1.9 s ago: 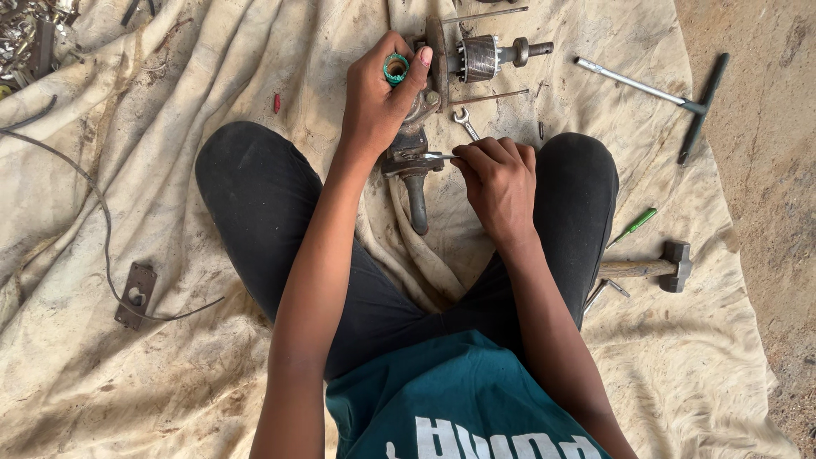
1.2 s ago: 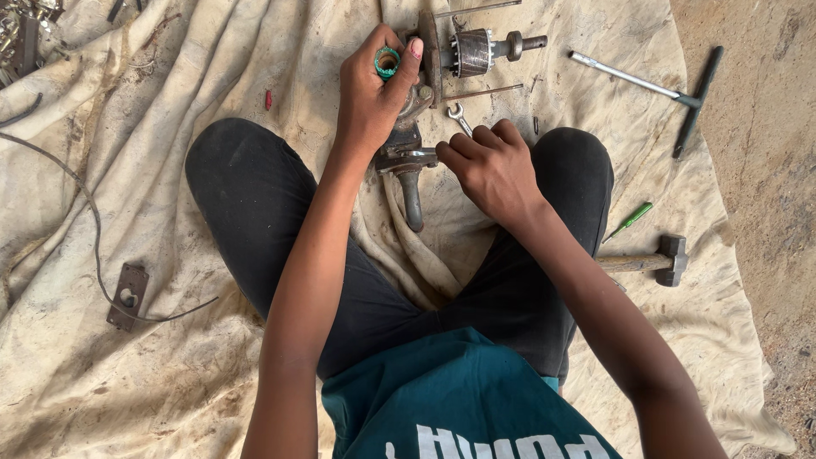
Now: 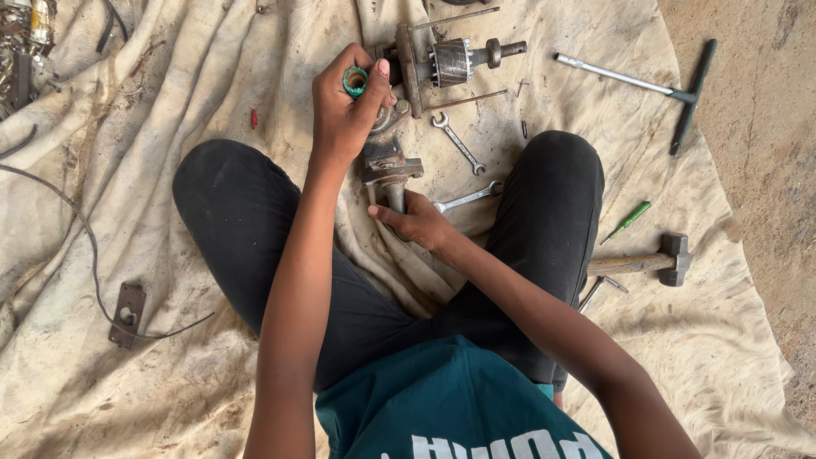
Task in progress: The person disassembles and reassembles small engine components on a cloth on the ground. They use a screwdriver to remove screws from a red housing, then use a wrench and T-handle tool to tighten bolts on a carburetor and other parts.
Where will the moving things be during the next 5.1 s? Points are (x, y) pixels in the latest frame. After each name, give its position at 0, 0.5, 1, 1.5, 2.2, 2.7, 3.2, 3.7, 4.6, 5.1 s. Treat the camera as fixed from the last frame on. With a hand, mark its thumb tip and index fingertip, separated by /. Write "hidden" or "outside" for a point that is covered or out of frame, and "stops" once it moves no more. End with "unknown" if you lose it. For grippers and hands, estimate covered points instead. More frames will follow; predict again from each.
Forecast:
grey metal pump assembly with bent pipe and green hose fitting: (389, 121) (398, 161) (394, 207) (426, 215) (431, 252) (422, 270) (428, 276) (415, 252) (407, 272) (410, 285)
T-handle socket wrench with teal grip: (648, 85) (648, 85) (648, 85) (648, 85) (648, 85) (648, 85) (648, 85) (649, 81) (747, 16) (547, 148)
left hand: (392, 48)/(381, 79) (502, 75)/(442, 76) (476, 107)/(433, 113) (431, 153)/(402, 138) (444, 165)/(426, 150) (444, 175)/(426, 162) (433, 179)/(420, 164) (373, 149)/(378, 143) (356, 143)/(374, 132) (376, 158)/(391, 135)
right hand: (351, 189)/(368, 199) (390, 236)/(407, 238) (418, 278)/(422, 260) (410, 287)/(407, 282) (412, 329)/(415, 322) (401, 341)/(427, 333) (567, 251)/(572, 255) (687, 78)/(694, 105) (795, 58)/(808, 57) (644, 137)/(645, 132)

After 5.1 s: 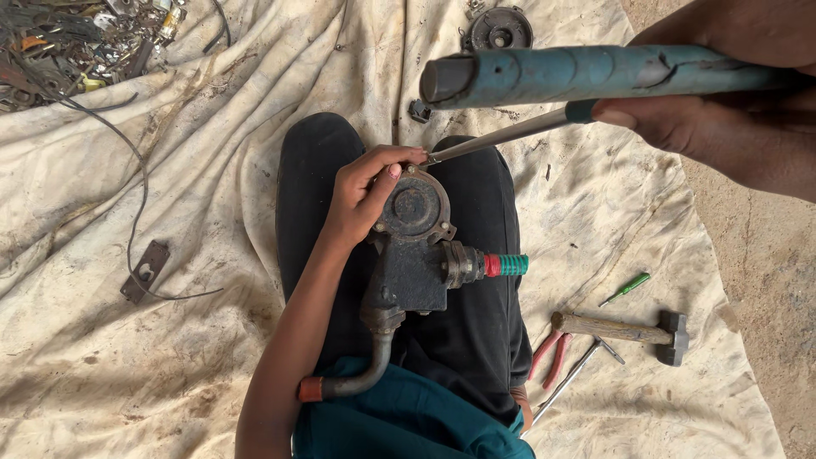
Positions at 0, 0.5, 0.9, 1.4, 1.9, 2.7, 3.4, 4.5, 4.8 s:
T-handle socket wrench with teal grip: (542, 124) (519, 114) (469, 110) (446, 60) (462, 97) (432, 18) (359, 13) (279, 14) outside
left hand: (403, 164)/(419, 149) (400, 169)/(414, 158) (401, 170)/(412, 159) (396, 168)/(403, 154) (390, 166)/(410, 150) (412, 142)/(415, 119) outside (377, 102)/(377, 33) (447, 57)/(419, 40)
right hand: (615, 119)/(616, 115) (556, 101)/(553, 76) (515, 127)/(511, 53) (373, 200)/(439, 106) (705, 94)/(471, 52) outside (437, 59)/outside (415, 127)/(383, 121) (396, 147)/(389, 125)

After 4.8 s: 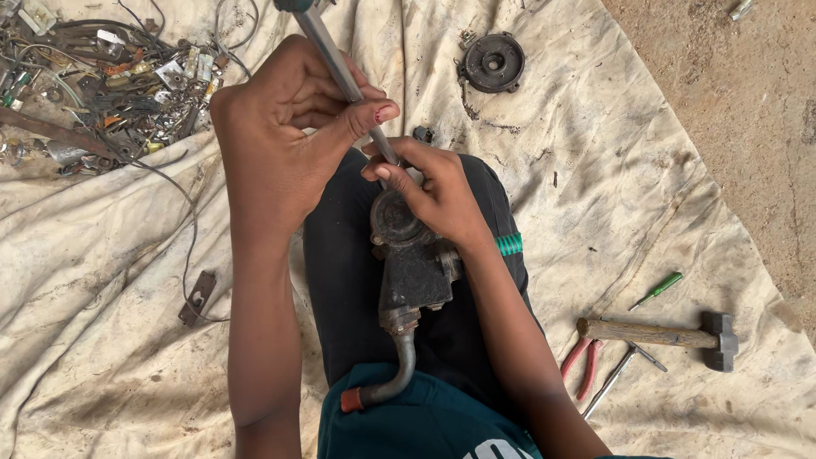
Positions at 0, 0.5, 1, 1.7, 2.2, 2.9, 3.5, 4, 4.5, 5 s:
T-handle socket wrench with teal grip: (325, 45) (525, 47) (563, 54) (559, 49) (565, 53) (555, 57) (553, 55) (548, 57) stops
left hand: (386, 96)/(363, 86) (395, 171)/(403, 150) (395, 198)/(391, 180) (400, 186)/(388, 182) (396, 190)/(395, 182) (399, 197)/(387, 181) (401, 200)/(387, 181) (402, 202)/(385, 179) (402, 202)/(384, 176) (392, 181)/(388, 179)
right hand: (379, 170)/(373, 153) (476, 128)/(461, 144) (496, 125)/(466, 147) (496, 122)/(466, 146) (490, 120)/(474, 149) (485, 118)/(475, 148) stops

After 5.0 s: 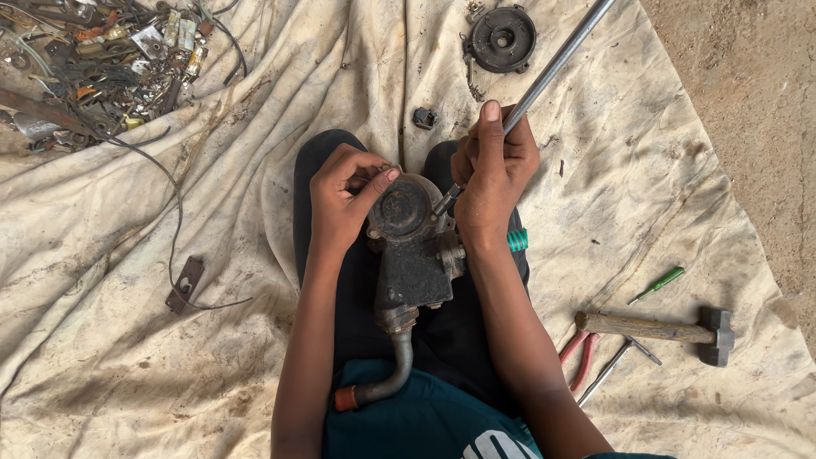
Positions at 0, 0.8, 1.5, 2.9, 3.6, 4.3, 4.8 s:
grey metal pump assembly with bent pipe and green hose fitting: (411, 259) (411, 264) (411, 269) (390, 294) (415, 272) stops
T-handle socket wrench with teal grip: (571, 45) (536, 59) (491, 76) (464, 160) (562, 134) (500, 145) (483, 108)
left hand: (394, 170)/(389, 167) (406, 163)/(403, 177) (434, 225)/(426, 213) (430, 217)/(419, 214) (437, 222)/(431, 202) (447, 229)/(432, 201) (444, 216)/(442, 204)
right hand: (495, 107)/(482, 137) (498, 133)/(447, 150) (465, 165)/(414, 177) (435, 145)/(516, 62) (550, 283)/(615, 16) (747, 46)/(529, 176) (453, 171)/(469, 86)

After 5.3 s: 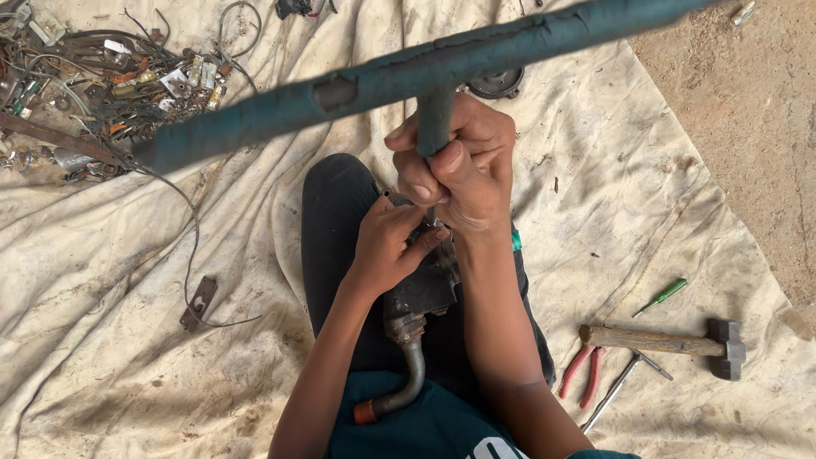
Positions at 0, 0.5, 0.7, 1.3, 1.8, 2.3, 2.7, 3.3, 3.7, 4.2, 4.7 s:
T-handle socket wrench with teal grip: (435, 130) (431, 126) (457, 121) (450, 132) (432, 141) (481, 131) (497, 107) (472, 136) (494, 97) (481, 113) (513, 117)
left hand: (450, 234)/(439, 215) (437, 230)/(435, 211) (444, 231)/(437, 214) (436, 229)/(433, 222) (439, 243)/(438, 222) (452, 234)/(435, 220) (449, 231)/(454, 208) (451, 236)/(435, 216) (445, 235)/(448, 212) (450, 231)/(428, 218) (450, 236)/(442, 215)
right hand: (459, 154)/(415, 148) (406, 160)/(413, 123) (454, 160)/(421, 139) (410, 159)/(482, 109) (452, 158)/(435, 139) (447, 164)/(471, 133) (518, 130)/(455, 139) (460, 172)/(447, 143) (503, 133)/(446, 139) (454, 179)/(452, 145) (521, 145)/(462, 184)

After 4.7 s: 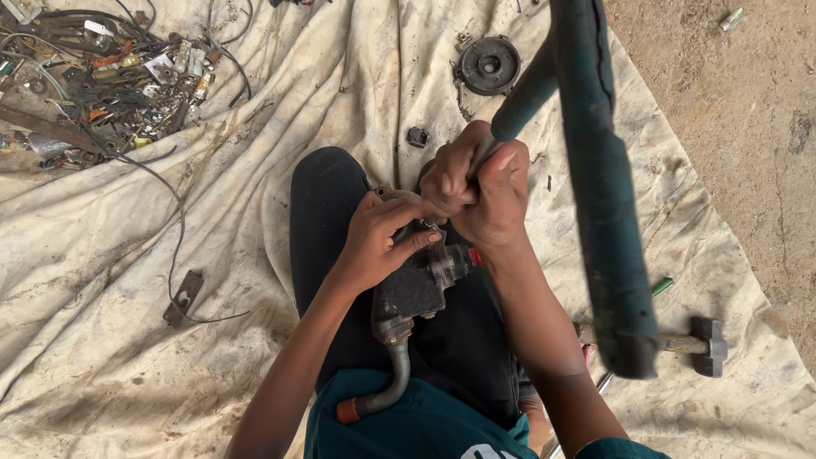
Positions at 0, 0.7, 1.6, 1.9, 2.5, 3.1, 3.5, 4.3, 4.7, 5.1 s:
T-handle socket wrench with teal grip: (507, 125) (467, 79) (510, 114) (533, 122) (501, 99) (567, 76) (589, 101) (574, 95) stops
left hand: (440, 239)/(433, 218) (443, 224)/(444, 211) (444, 234)/(440, 221) (445, 241)/(436, 221) (442, 242)/(444, 209) (425, 240)/(435, 212) (425, 246)/(421, 230) (432, 249)/(420, 229) (428, 246)/(418, 232) (426, 242)/(415, 233)
right hand: (514, 154)/(455, 190) (594, 16)/outside (580, 126)/outside (685, 16)/(551, 43) (487, 102)/(452, 81) (626, 67)/(513, 80) (622, 106)/(550, 97) (599, 101)/(539, 85) (590, 96)/(529, 87) (592, 98)/(532, 85)

